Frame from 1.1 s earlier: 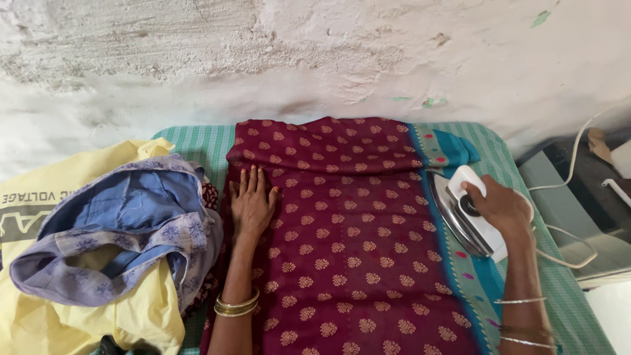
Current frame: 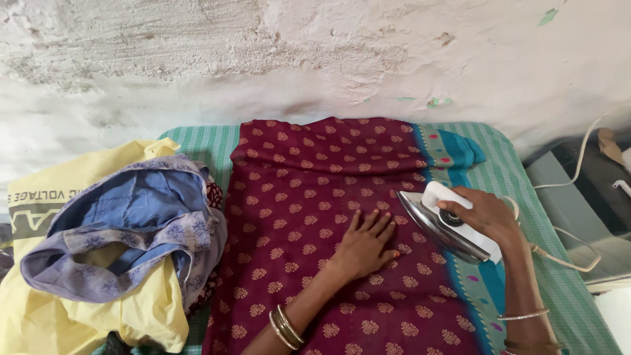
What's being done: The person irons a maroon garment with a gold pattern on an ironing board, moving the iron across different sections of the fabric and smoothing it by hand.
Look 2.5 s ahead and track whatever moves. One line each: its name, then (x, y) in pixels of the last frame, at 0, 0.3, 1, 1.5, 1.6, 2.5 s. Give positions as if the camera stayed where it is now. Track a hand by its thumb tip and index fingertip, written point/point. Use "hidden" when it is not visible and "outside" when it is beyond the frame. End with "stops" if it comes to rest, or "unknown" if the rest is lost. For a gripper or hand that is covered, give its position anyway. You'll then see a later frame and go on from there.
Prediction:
white and steel electric iron: (451, 224) (445, 230) (415, 230) (388, 219) (387, 219) (325, 211)
left hand: (398, 252)/(394, 219) (350, 213)/(347, 187) (282, 189)/(273, 168) (281, 187)/(270, 168) (280, 186)/(268, 167) (259, 180)/(249, 160)
right hand: (438, 206)/(449, 197) (436, 221)/(441, 212) (408, 218)/(416, 213) (381, 202)/(396, 199) (380, 201)/(394, 199) (319, 195)/(333, 190)

